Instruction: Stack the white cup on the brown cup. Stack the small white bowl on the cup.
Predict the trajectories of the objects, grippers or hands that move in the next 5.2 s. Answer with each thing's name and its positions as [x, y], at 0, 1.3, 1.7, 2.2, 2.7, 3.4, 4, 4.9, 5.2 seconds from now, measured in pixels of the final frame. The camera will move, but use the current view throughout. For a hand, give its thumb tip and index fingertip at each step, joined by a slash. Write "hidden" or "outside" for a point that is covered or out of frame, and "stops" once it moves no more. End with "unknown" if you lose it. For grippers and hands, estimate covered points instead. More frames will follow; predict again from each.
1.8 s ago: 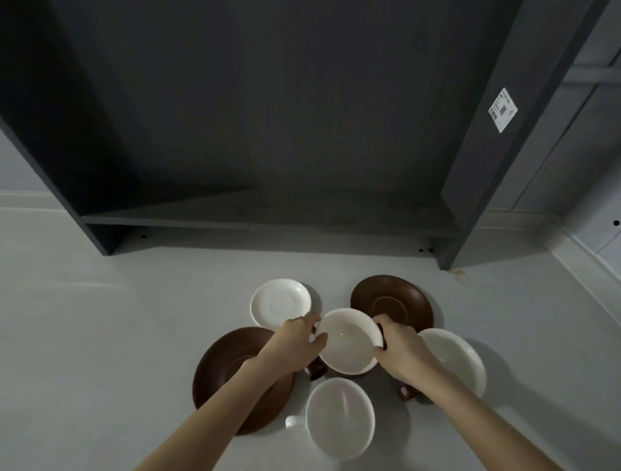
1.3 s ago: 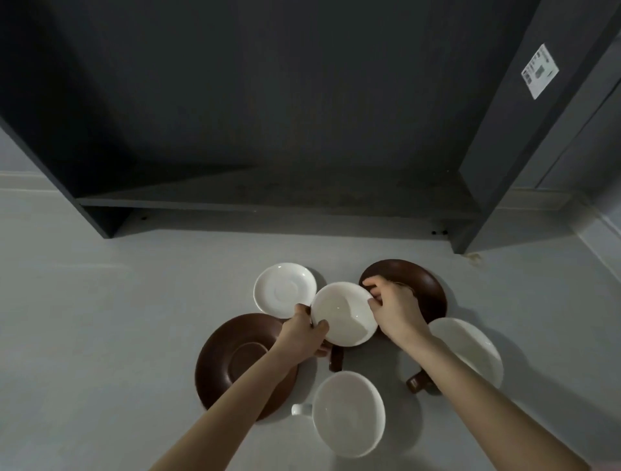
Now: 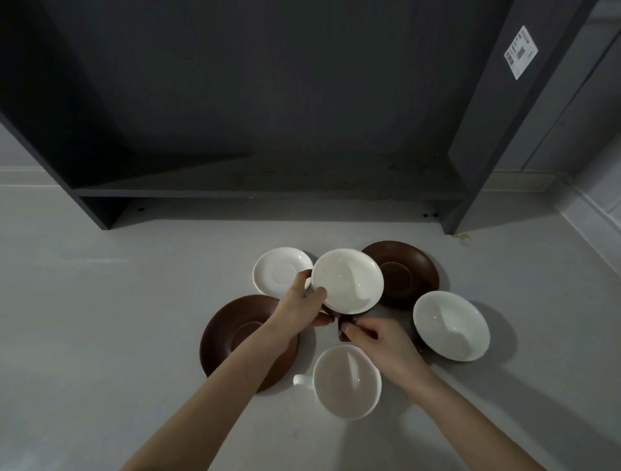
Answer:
brown cup with white interior: [347, 283] [464, 309] [465, 316] [469, 318] [477, 318] [481, 326] stops
small white and blue cup: [346, 382] [346, 382] [346, 382] [346, 382] [346, 382] [346, 382] [347, 351] [362, 308] [437, 265]
left hand: [323, 289]/[319, 270] [431, 296]/[431, 282] [433, 293]/[427, 290] [402, 305]/[410, 334] [422, 322]/[437, 350] [335, 335]/[340, 328] [318, 349]/[325, 336] [345, 317]/[338, 304] [418, 265]/[404, 255]
right hand: [340, 322]/[340, 343] [441, 341]/[435, 358] [448, 339]/[449, 364] [445, 336]/[454, 370] [469, 332]/[471, 365] [367, 368]/[375, 353] [382, 332]/[373, 330] [367, 339]/[360, 363] [440, 289]/[428, 313]

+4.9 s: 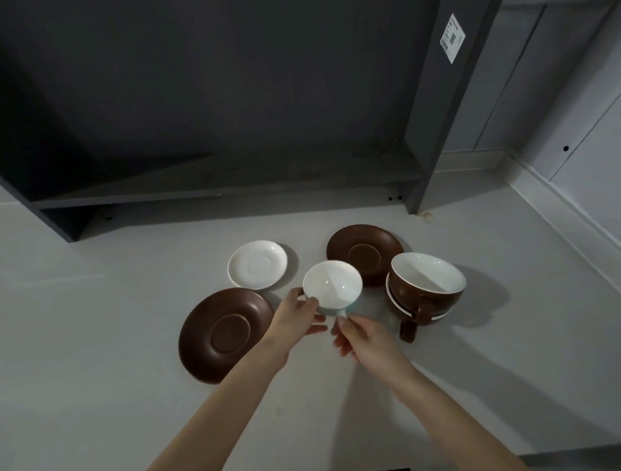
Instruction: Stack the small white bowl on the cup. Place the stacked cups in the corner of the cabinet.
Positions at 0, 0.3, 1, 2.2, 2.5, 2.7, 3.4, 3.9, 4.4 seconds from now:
brown cup with white interior: [426, 283] [426, 283] [426, 283] [426, 283] [433, 296] [429, 298] [387, 211] [365, 141] [374, 131]
brown cup with white interior: [415, 310] [415, 310] [415, 310] [415, 310] [423, 318] [419, 320] [375, 234] [361, 161] [370, 147]
small white and blue cup: [332, 286] [393, 236] [433, 263] [427, 266] [425, 274] [422, 274] [384, 189] [364, 126] [371, 115]
left hand: [317, 297]/[311, 287] [376, 238]/[365, 232] [414, 252]/[410, 262] [405, 316]/[387, 274] [409, 328]/[386, 280] [406, 329]/[382, 283] [374, 252]/[350, 211] [358, 182]/[343, 155] [371, 165]/[349, 141]
right hand: [338, 313]/[332, 335] [396, 257]/[385, 278] [441, 266]/[428, 282] [406, 319]/[393, 339] [411, 326]/[409, 355] [410, 333]/[416, 359] [381, 251]/[387, 278] [362, 183]/[363, 201] [374, 166]/[377, 183]

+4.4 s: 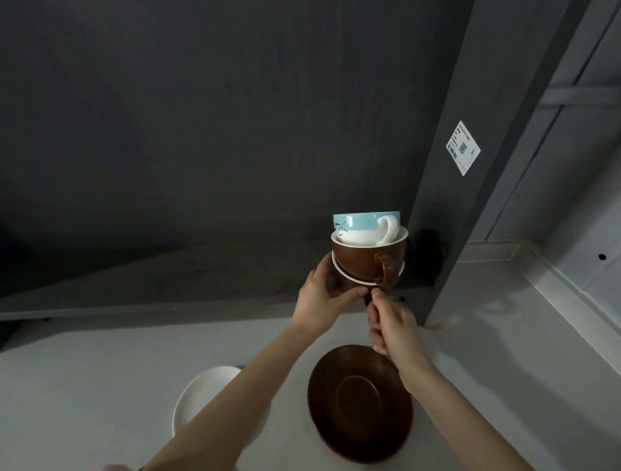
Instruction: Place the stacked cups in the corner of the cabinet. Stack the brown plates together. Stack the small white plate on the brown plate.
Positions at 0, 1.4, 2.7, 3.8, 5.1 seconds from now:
brown cup with white interior: [369, 258] [394, 227] stops
brown cup with white interior: [363, 281] [391, 251] stops
small white and blue cup: [366, 228] [394, 199] stops
brown saucer: [359, 402] [359, 402] [358, 405] outside outside
left hand: [366, 288]/[340, 249] [379, 265]/[364, 242] [318, 396]/[311, 373] outside [178, 405]/[179, 382]
right hand: [369, 291]/[374, 321] [406, 267]/[399, 264] [407, 414]/[402, 382] outside [256, 405]/[258, 397]

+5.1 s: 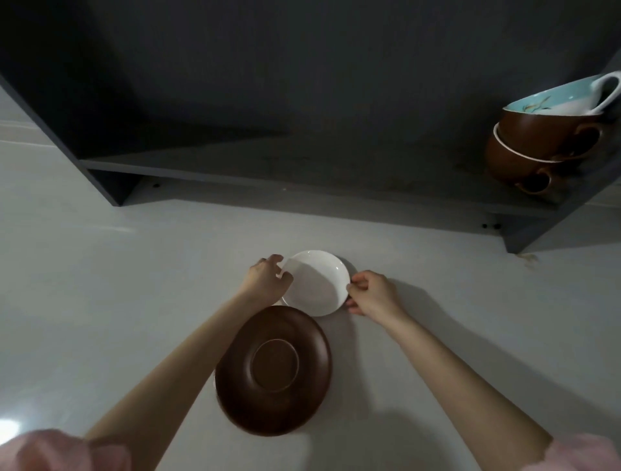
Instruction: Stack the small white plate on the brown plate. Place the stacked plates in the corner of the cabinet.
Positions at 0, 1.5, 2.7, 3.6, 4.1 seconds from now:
brown saucer: [274, 368] [274, 368] [278, 361] [361, 322] [397, 210]
brown saucer: [272, 377] [272, 377] [274, 378] [363, 334] [401, 215]
small white saucer: [315, 283] [280, 352] [277, 364] [366, 322] [407, 200]
left hand: [285, 271]/[280, 256] [232, 321]/[244, 321] [229, 343]/[229, 335] [315, 303]/[316, 294] [354, 183]/[359, 177]
right hand: [349, 287]/[348, 282] [325, 339]/[323, 352] [316, 354]/[322, 344] [411, 311]/[406, 320] [452, 188]/[441, 204]

